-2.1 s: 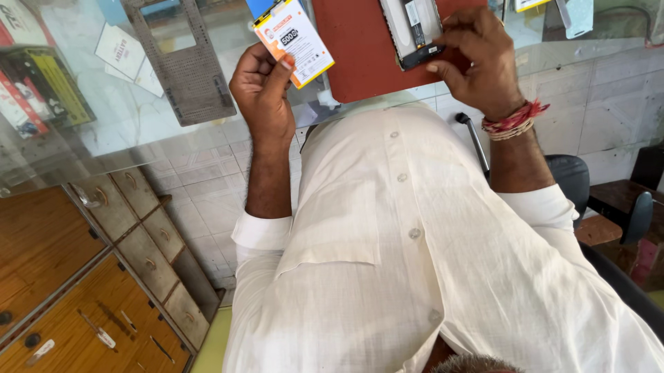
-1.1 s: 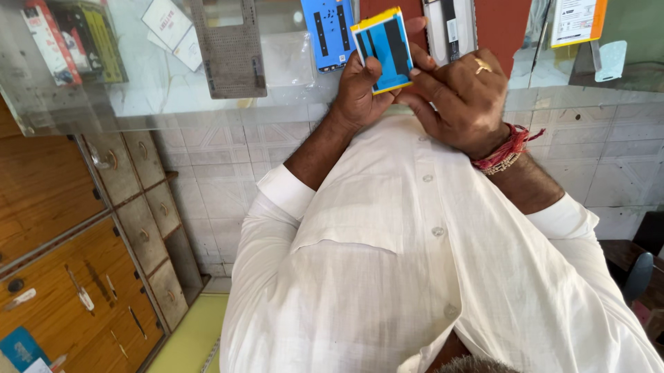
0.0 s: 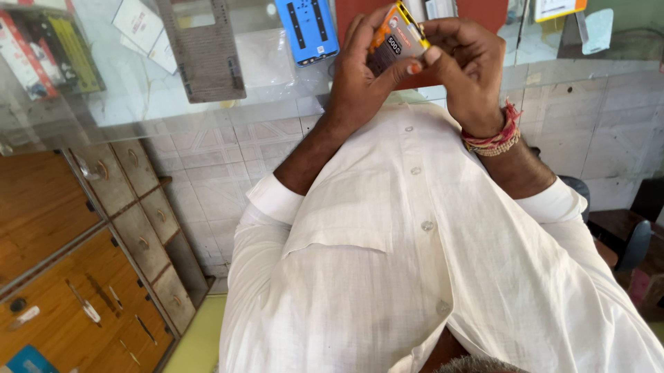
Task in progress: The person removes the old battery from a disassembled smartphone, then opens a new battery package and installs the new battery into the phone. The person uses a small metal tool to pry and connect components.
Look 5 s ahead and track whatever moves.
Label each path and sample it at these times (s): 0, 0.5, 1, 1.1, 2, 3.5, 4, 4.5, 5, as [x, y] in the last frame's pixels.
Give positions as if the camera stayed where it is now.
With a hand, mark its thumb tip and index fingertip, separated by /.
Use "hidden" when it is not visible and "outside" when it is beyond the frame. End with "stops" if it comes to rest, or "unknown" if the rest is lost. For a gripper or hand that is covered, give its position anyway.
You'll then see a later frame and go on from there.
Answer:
white and orange 5000 mAh battery with blue back: [396, 44] [416, 58] [414, 63] [416, 63] [405, 44] hidden hidden [428, 22] [408, 20]
opened black smartphone: [436, 8] [436, 8] [436, 8] [436, 8] [450, 14] hidden hidden [428, 22] [407, 17]
left hand: [413, 63]/[395, 10] [405, 56]/[407, 26] [405, 61]/[406, 31] [405, 61]/[407, 32] [393, 45]/[390, 25] [423, 90]/[420, 70] [384, 52]/[382, 41] [395, 52]/[393, 40] [400, 57]/[399, 28]
right hand: [429, 49]/[424, 29] [454, 26]/[452, 26] [448, 38]/[450, 36] [449, 36]/[450, 35] [460, 23]/[459, 17] unknown

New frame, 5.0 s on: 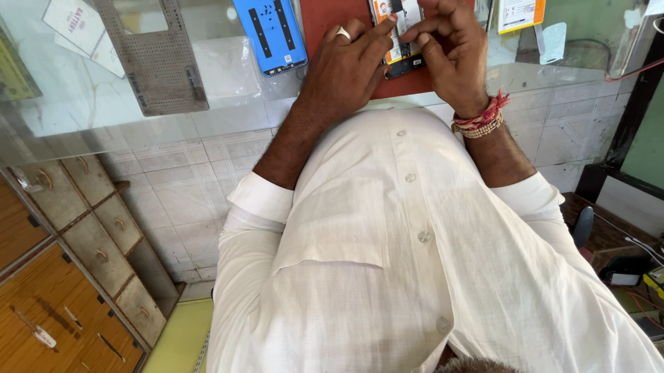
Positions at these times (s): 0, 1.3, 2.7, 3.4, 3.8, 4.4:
left hand: [386, 69]/[388, 39] [393, 82]/[405, 64] [390, 69]/[393, 54] [387, 69]/[390, 58] [391, 63]/[394, 47] [388, 64]/[393, 49]
right hand: [425, 34]/[426, 3] outside [402, 4]/[402, 2] [408, 4]/outside [409, 2]/[415, 2] outside

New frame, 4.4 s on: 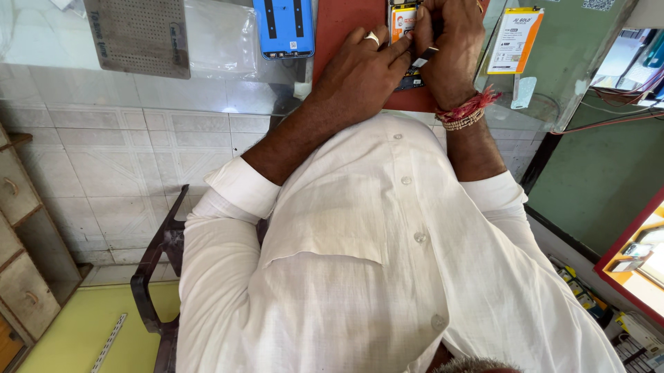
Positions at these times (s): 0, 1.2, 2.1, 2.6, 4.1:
white and orange 5000 mAh battery with blue back: [406, 35] [404, 44] [406, 45] [397, 57] [388, 48]
opened black smartphone: [406, 31] [404, 36] [405, 37] [400, 42] [389, 35]
left hand: [394, 70]/[399, 56] [394, 69]/[400, 35] [396, 73]/[398, 27] unknown
right hand: [423, 9]/[428, 9] [416, 10]/[424, 15] [419, 12]/[425, 22] [410, 16]/[418, 20] [400, 14]/[411, 12]

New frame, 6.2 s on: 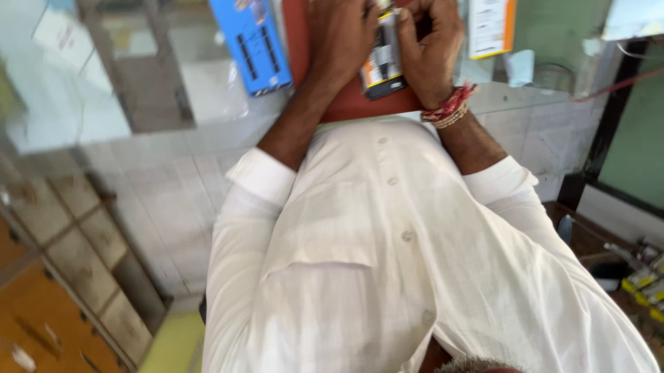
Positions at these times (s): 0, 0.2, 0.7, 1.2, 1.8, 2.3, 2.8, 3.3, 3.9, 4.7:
white and orange 5000 mAh battery with blue back: [384, 50] [384, 50] [384, 50] [384, 50] [384, 50] [384, 50] [402, 38] [416, 50] [398, 53] [393, 61]
opened black smartphone: [384, 41] [376, 40] [387, 37] [393, 26] [425, 8] [408, 24] [398, 35] [410, 52] [397, 55] [387, 63]
small white piece of protective film: hidden outside hidden hidden [613, 44] [603, 47] [590, 52] [574, 57] stops
left hand: [373, 10]/[362, 11] [368, 12]/[360, 11] [377, 6]/[371, 4] outside outside [347, 33]/[350, 25] [312, 58]/[312, 52] [365, 59]/[372, 44] [371, 46]/[375, 33] [375, 45]/[378, 35]
right hand: [405, 7]/[410, 13] [452, 2]/[456, 10] unknown

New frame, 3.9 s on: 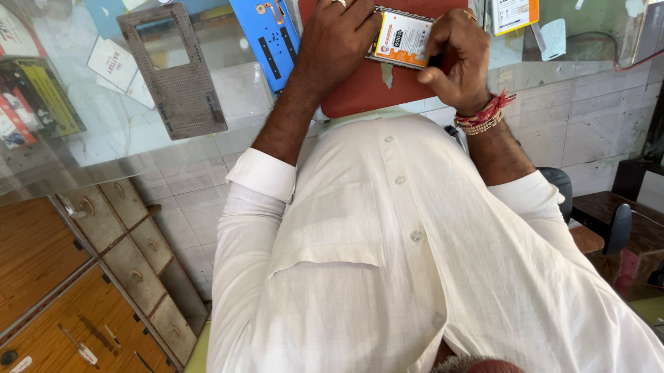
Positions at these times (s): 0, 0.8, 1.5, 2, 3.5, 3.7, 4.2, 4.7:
white and orange 5000 mAh battery with blue back: [404, 39] [400, 49] [422, 49] [422, 47] [422, 43] [422, 46] [427, 44] [428, 42]
opened black smartphone: [395, 37] [387, 46] [408, 41] [409, 38] [405, 27] [405, 29] [411, 30] [411, 33]
left hand: [372, 30]/[376, 17] [378, 30]/[381, 19] [392, 45]/[393, 33] [393, 44]/[397, 30] [399, 78]/[399, 59] [398, 72]/[396, 61] [397, 71]/[394, 63] [384, 66]/[387, 53]
right hand: [415, 73]/[432, 49] [403, 38]/[399, 28] [430, 41]/[419, 30] [419, 52]/[418, 29] [411, 23]/[415, 15] [412, 18]/[416, 16] [415, 18]/[420, 15] [456, 25]/[457, 18]

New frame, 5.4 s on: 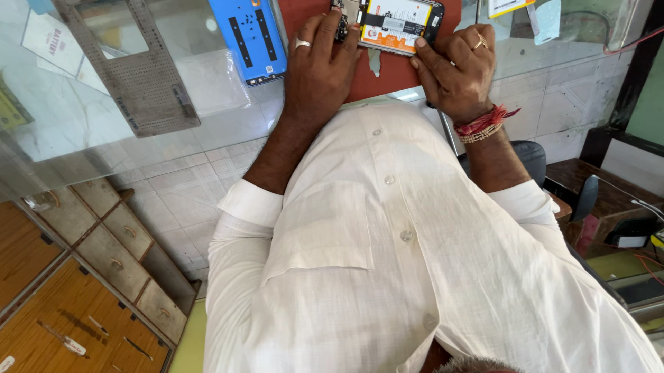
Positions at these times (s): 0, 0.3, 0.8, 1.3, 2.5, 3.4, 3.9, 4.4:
white and orange 5000 mAh battery with blue back: [395, 23] [395, 25] [387, 32] [381, 41] [382, 38] [380, 41] [379, 45] [379, 48]
opened black smartphone: [386, 21] [387, 23] [378, 29] [372, 33] [375, 34] [372, 35] stops
left hand: [361, 52]/[355, 25] [359, 54]/[359, 27] [355, 63]/[360, 39] [354, 58]/[362, 40] [345, 52]/[343, 21] [355, 56]/[360, 13] [359, 63]/[363, 33] [358, 62]/[363, 34]
right hand: [415, 57]/[417, 42] [414, 58]/[411, 47] [400, 45]/[398, 34] [377, 18]/[365, 14] unknown

